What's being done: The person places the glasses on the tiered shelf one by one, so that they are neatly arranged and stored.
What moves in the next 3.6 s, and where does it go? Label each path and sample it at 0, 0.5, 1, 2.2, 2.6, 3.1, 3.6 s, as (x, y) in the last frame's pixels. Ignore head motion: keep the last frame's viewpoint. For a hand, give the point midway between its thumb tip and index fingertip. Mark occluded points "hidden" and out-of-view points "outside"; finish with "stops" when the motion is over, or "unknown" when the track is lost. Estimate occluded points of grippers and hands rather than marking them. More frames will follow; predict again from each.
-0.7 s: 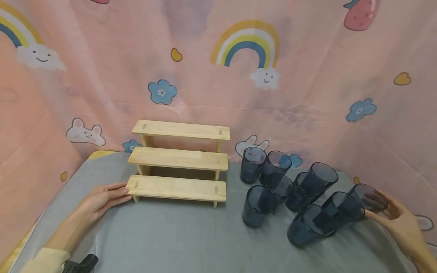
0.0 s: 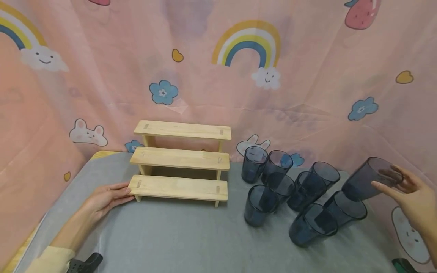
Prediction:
dark blue translucent glass: (370, 179) (367, 163) (349, 148) (275, 126) (257, 121) (223, 119) (186, 113)
right hand: (387, 171) (383, 154) (365, 140) (287, 115) (268, 111) (233, 107) (195, 101)

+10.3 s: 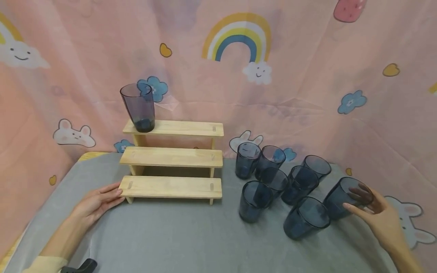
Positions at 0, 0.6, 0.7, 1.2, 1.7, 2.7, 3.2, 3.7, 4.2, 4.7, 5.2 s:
dark blue translucent glass: (347, 199) (355, 175) (354, 172) (344, 160) (308, 147) (244, 127) (218, 114) (188, 108) (177, 110) stops
right hand: (356, 191) (367, 168) (364, 164) (354, 152) (317, 137) (254, 118) (227, 105) (195, 98) (186, 99) (184, 98) (196, 99)

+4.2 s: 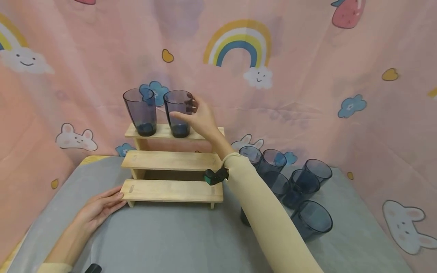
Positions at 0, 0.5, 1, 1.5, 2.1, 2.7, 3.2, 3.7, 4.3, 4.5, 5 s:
right hand: (187, 103) (186, 102) (198, 103) (231, 106) (274, 122) (312, 138) (328, 153) (328, 170) (324, 169) stops

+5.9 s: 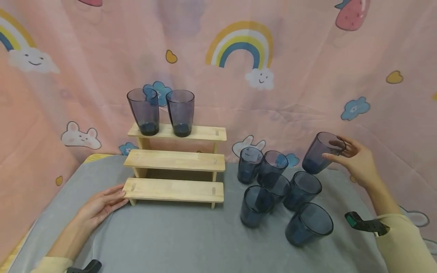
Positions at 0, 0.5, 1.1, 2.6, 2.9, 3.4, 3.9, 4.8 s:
dark blue translucent glass: (322, 152) (312, 143) (293, 136) (237, 116) (223, 114) (217, 114) stops
right hand: (336, 144) (325, 133) (305, 126) (249, 106) (232, 103) (226, 102) (235, 101) (288, 128)

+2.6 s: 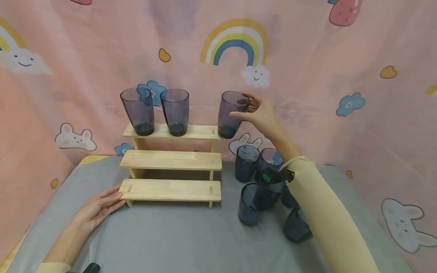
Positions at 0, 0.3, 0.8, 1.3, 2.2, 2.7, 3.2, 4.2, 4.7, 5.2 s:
dark blue translucent glass: (232, 114) (218, 112) (212, 112) stops
dark blue translucent glass: (298, 225) (298, 225) (298, 225) (298, 225) (298, 225) (298, 225) (298, 225) (298, 225) (301, 220) (308, 214)
right hand: (244, 104) (228, 101) (221, 100) (230, 99) (283, 125) (298, 155) (323, 184) (313, 210) (313, 211) (319, 202)

